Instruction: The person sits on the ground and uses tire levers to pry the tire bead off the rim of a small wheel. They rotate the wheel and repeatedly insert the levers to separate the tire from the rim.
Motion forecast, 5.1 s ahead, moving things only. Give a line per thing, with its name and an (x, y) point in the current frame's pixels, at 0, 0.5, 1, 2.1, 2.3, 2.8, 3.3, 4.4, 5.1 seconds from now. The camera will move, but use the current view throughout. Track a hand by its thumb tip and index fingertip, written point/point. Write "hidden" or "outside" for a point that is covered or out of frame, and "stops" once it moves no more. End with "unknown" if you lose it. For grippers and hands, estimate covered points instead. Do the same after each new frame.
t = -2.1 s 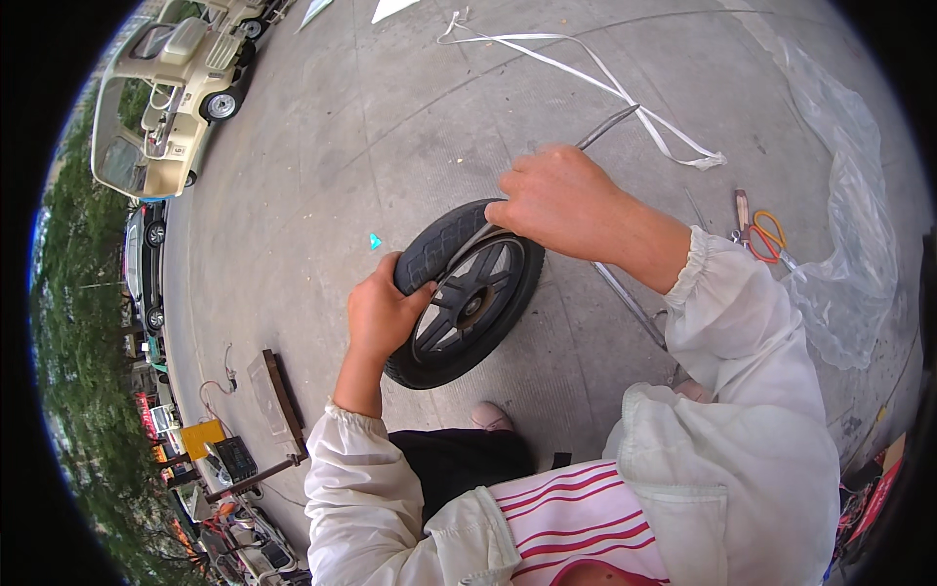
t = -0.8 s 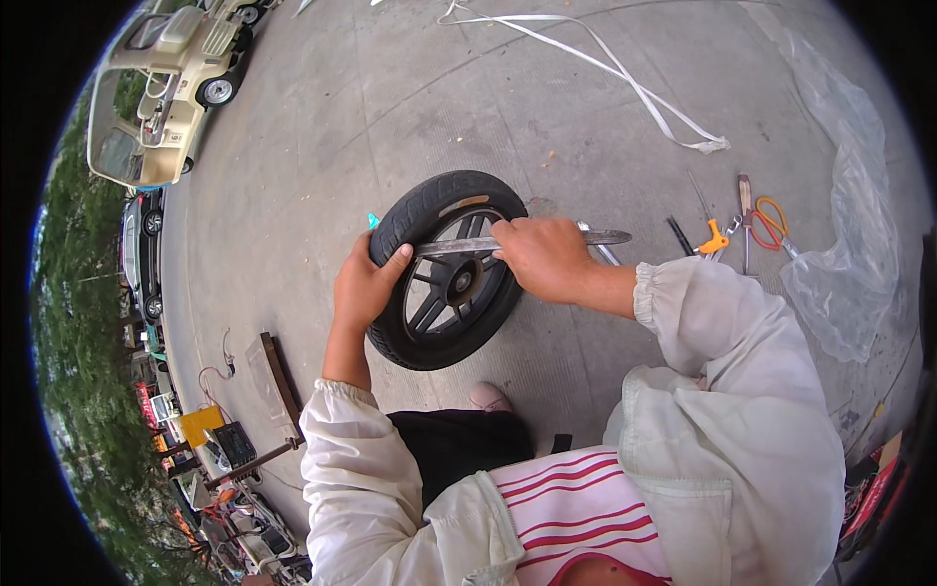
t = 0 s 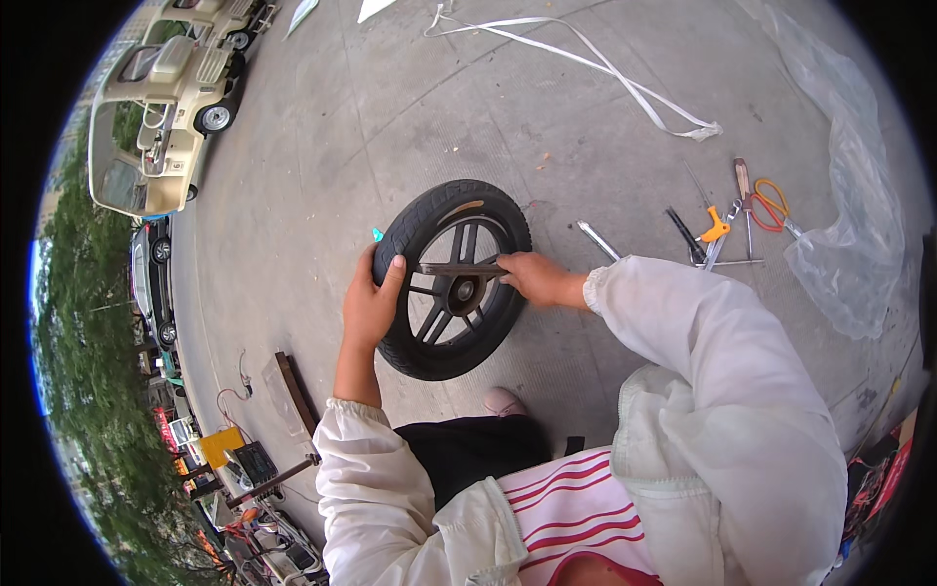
small spoked wheel with black tire: (454, 281) (448, 296) (450, 297) (457, 302) (462, 272) (476, 228) (466, 234) (472, 240) (475, 243)
flat steel tire lever: (498, 271) (537, 250) (550, 247) (621, 233) (628, 231) (622, 233) (620, 231) (518, 235) (502, 228)
left hand: (402, 257)/(376, 243) (410, 280)/(374, 260) (397, 286)/(375, 247) (423, 295)/(393, 271) (425, 284)/(388, 258) (436, 271)/(391, 235) (425, 273)/(381, 240) (437, 290)/(391, 250) (441, 304)/(396, 257)
right hand: (501, 281)/(502, 273) (546, 254)/(543, 249) (557, 259)/(562, 248) (614, 243)/(625, 237) (630, 245)/(640, 236) (637, 249)/(637, 241) (636, 246)/(635, 237) (513, 248)/(513, 242) (497, 245)/(497, 240)

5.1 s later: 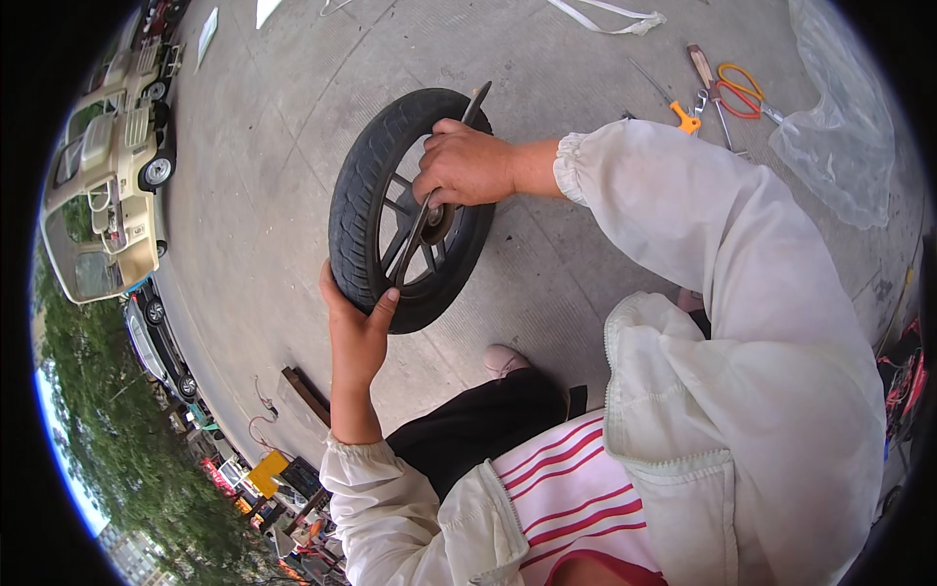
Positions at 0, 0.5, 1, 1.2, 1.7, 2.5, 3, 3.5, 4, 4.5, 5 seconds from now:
small spoked wheel with black tire: (410, 212) (414, 210) (414, 209) (415, 207) (414, 206) (418, 206) (413, 201) (415, 199) (418, 189) (426, 181) (422, 182)
flat steel tire lever: (436, 186) (443, 194) (448, 199) (471, 194) (461, 200) (444, 188) (453, 198) (486, 320) (465, 333) (436, 338) (442, 327)
left hand: (393, 289)/(334, 255) (396, 296)/(343, 257) (388, 290)/(340, 251) (376, 285)/(332, 251) (379, 288)/(335, 249) (398, 283)/(341, 246) (383, 276)/(333, 242) (371, 259)/(331, 233) (376, 269)/(345, 236) (399, 239)/(371, 241) (389, 244)/(366, 241)
right hand: (436, 207)/(435, 200) (443, 210)/(440, 207) (444, 218)/(443, 214) (469, 209)/(468, 204) (460, 210)/(458, 206) (445, 200)/(442, 197) (453, 209)/(450, 204) (493, 341)/(513, 344) (472, 362)/(481, 359) (438, 370)/(445, 359) (455, 365)/(455, 356)

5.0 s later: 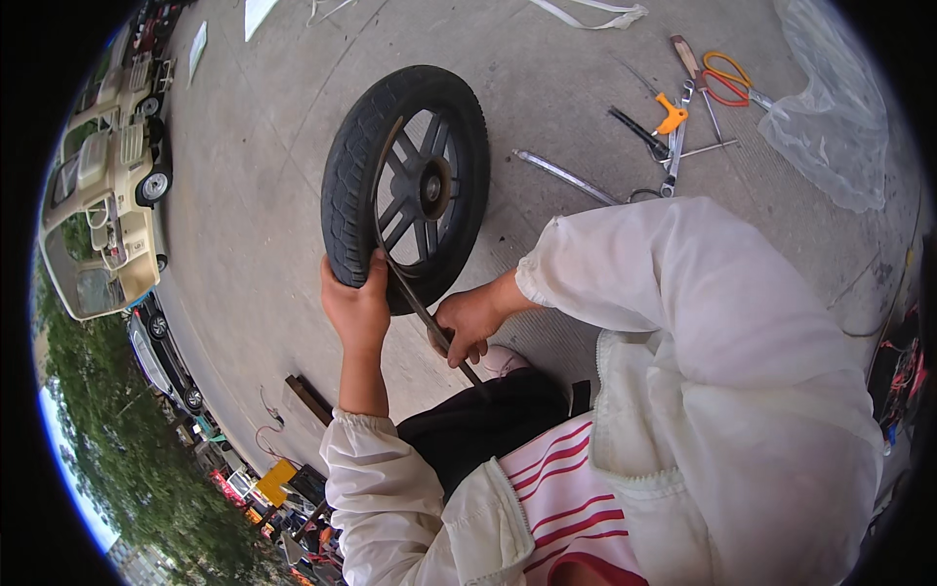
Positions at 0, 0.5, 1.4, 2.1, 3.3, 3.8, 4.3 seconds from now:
small spoked wheel with black tire: (408, 188) (412, 186) (429, 178) (424, 181) (404, 179) (403, 176) (422, 143)
flat steel tire lever: (436, 330) (447, 332) (479, 180) (450, 197) (506, 305) (486, 316) (486, 314)
left hand: (378, 250)/(357, 249) (387, 254)/(359, 245) (406, 254)/(372, 240) (406, 256)/(373, 245) (369, 229)/(346, 226) (370, 213)/(325, 211) (427, 246)/(389, 227)
right hand: (450, 367)/(451, 358) (460, 373)/(460, 364) (485, 197)/(483, 192) (474, 214)/(479, 207) (489, 315)/(507, 319) (483, 338)/(500, 339) (477, 332)/(491, 337)

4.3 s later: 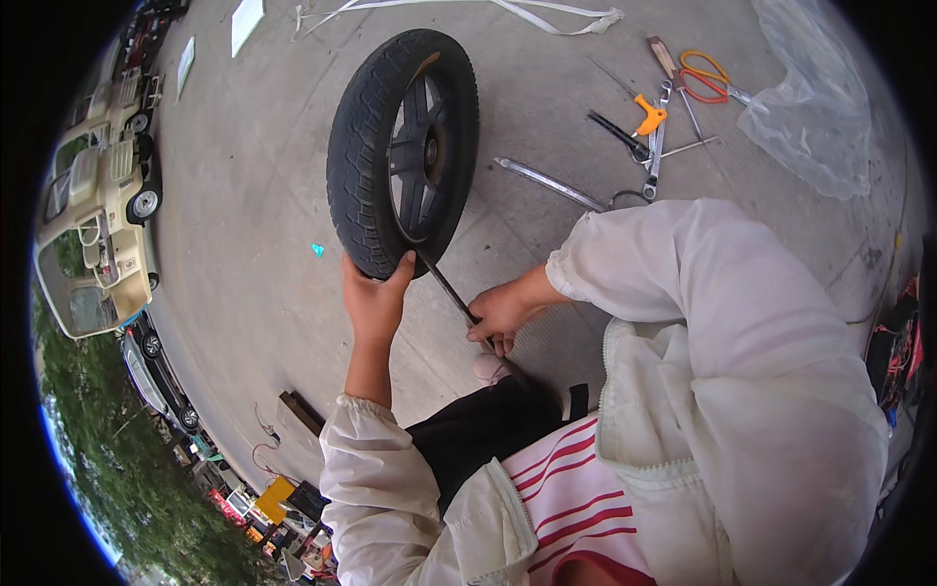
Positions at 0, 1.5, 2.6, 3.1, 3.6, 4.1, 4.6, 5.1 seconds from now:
small spoked wheel with black tire: (406, 154) (410, 177) (397, 176) (393, 170) (390, 189) (389, 183) (393, 180) (399, 174)
flat steel tire lever: (474, 321) (457, 165) (505, 272) (490, 313) (483, 324) (487, 288) (495, 159) (454, 168)
left hand: (413, 255)/(375, 238) (399, 244)/(366, 239) (368, 233)/(338, 228) (342, 237)/(317, 222) (364, 255)/(332, 243) (375, 255)/(328, 245) (388, 258)/(334, 242) (403, 262)/(340, 237)
right hand: (466, 339)/(480, 344) (470, 181)/(474, 179) (502, 284)/(516, 277) (499, 336)/(508, 332) (497, 345)/(503, 339) (512, 300)/(507, 290) (503, 171)/(496, 170) (460, 195)/(462, 192)

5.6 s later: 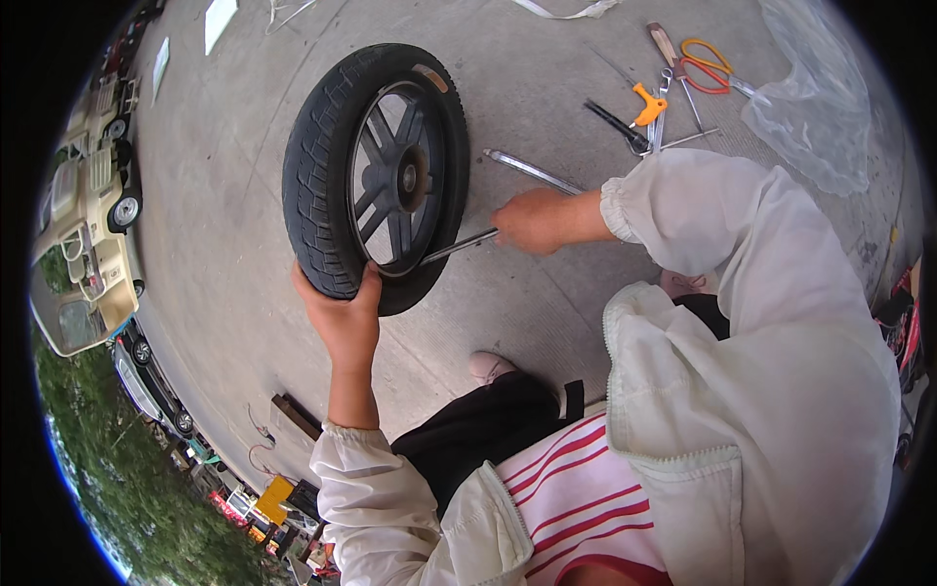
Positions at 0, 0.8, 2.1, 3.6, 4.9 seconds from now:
flat steel tire lever: (498, 231) (495, 296) (478, 143) (476, 175) (499, 312)
left hand: (373, 264)/(309, 246) (396, 271)/(338, 249) (381, 264)/(326, 254) (377, 261)/(322, 248) (372, 256)/(317, 251)
right hand: (503, 245)/(517, 234) (511, 317)/(523, 312) (487, 154)/(483, 152) (487, 179)/(485, 177) (528, 340)/(527, 332)

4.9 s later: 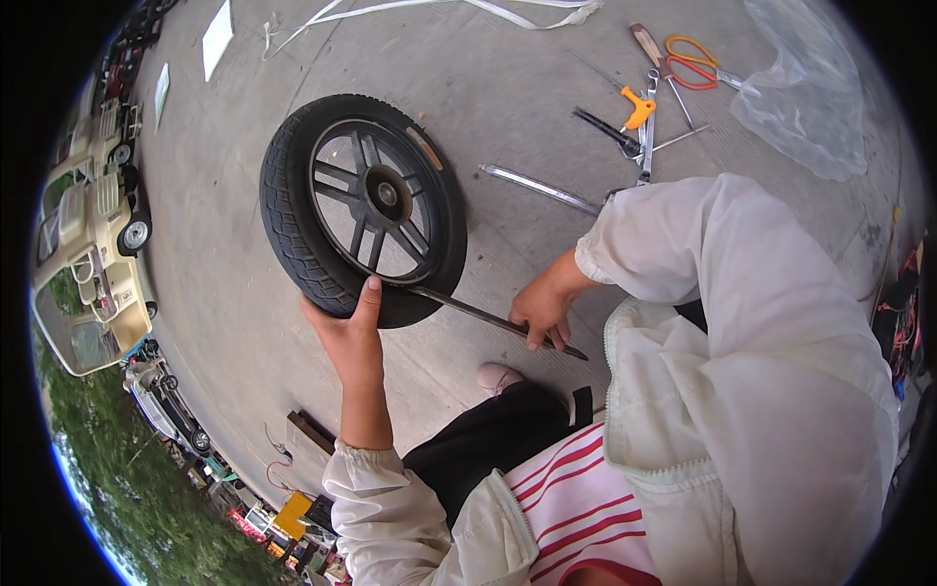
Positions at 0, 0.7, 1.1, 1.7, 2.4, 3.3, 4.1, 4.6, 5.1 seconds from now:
small spoked wheel with black tire: (367, 207) (366, 204) (372, 196) (376, 194) (382, 188) (379, 185) (362, 190) (366, 220) (368, 206)
flat steel tire lever: (501, 324) (501, 175) (458, 164) (432, 161) (422, 166) (466, 180) (502, 304) (503, 335) (506, 274)
left hand: (370, 275)/(319, 272) (374, 283)/(314, 274) (387, 290)/(318, 273) (391, 290)/(322, 271) (399, 286)/(328, 265) (380, 278)/(315, 258) (372, 282)/(331, 263) (328, 296)/(300, 279) (377, 282)/(323, 270)
right hand: (530, 351)/(530, 342) (515, 180)/(515, 175) (462, 179)/(463, 173) (443, 177)/(444, 172) (433, 184)/(435, 177) (466, 195)/(472, 190) (516, 323)/(523, 316) (527, 357)/(530, 351) (531, 279)/(526, 269)

